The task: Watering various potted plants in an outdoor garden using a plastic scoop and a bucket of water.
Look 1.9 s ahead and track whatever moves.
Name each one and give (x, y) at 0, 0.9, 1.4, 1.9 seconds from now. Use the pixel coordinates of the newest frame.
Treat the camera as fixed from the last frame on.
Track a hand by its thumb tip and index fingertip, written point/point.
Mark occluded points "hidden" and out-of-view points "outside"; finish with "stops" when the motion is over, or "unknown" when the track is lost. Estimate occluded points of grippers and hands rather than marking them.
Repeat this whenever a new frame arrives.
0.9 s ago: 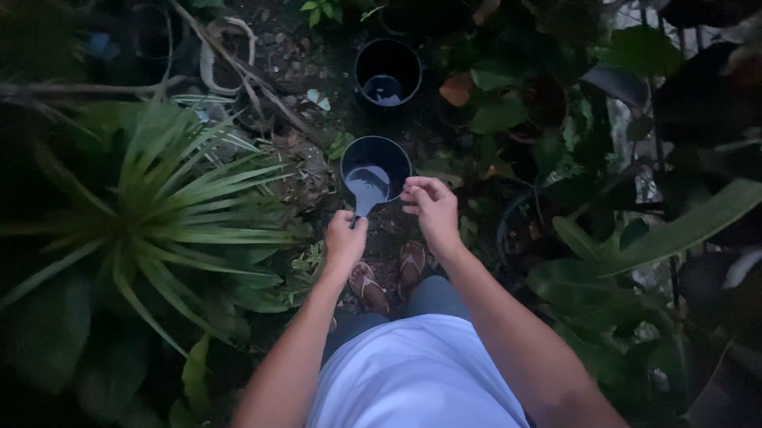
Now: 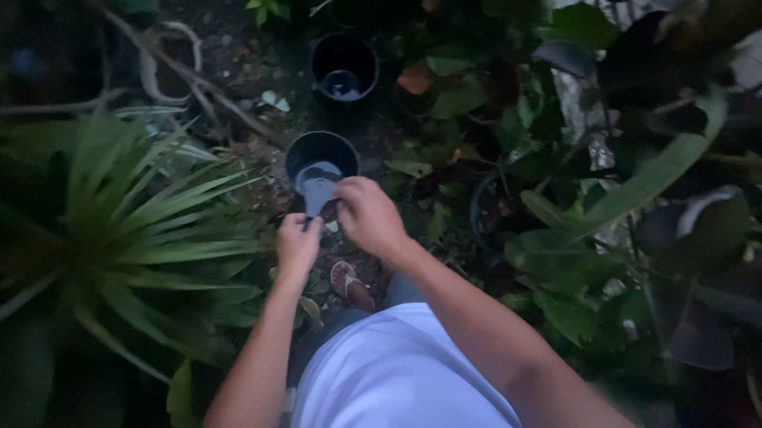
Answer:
dark plastic water scoop: (320, 168) (316, 136) (327, 116) (310, 138)
left hand: (319, 218)/(310, 219) (319, 186)/(314, 188) (341, 168)/(330, 170) (322, 184)/(315, 187)
right hand: (343, 208)/(336, 194) (399, 157)/(363, 160) (363, 166)/(352, 163) (361, 172)/(358, 166)

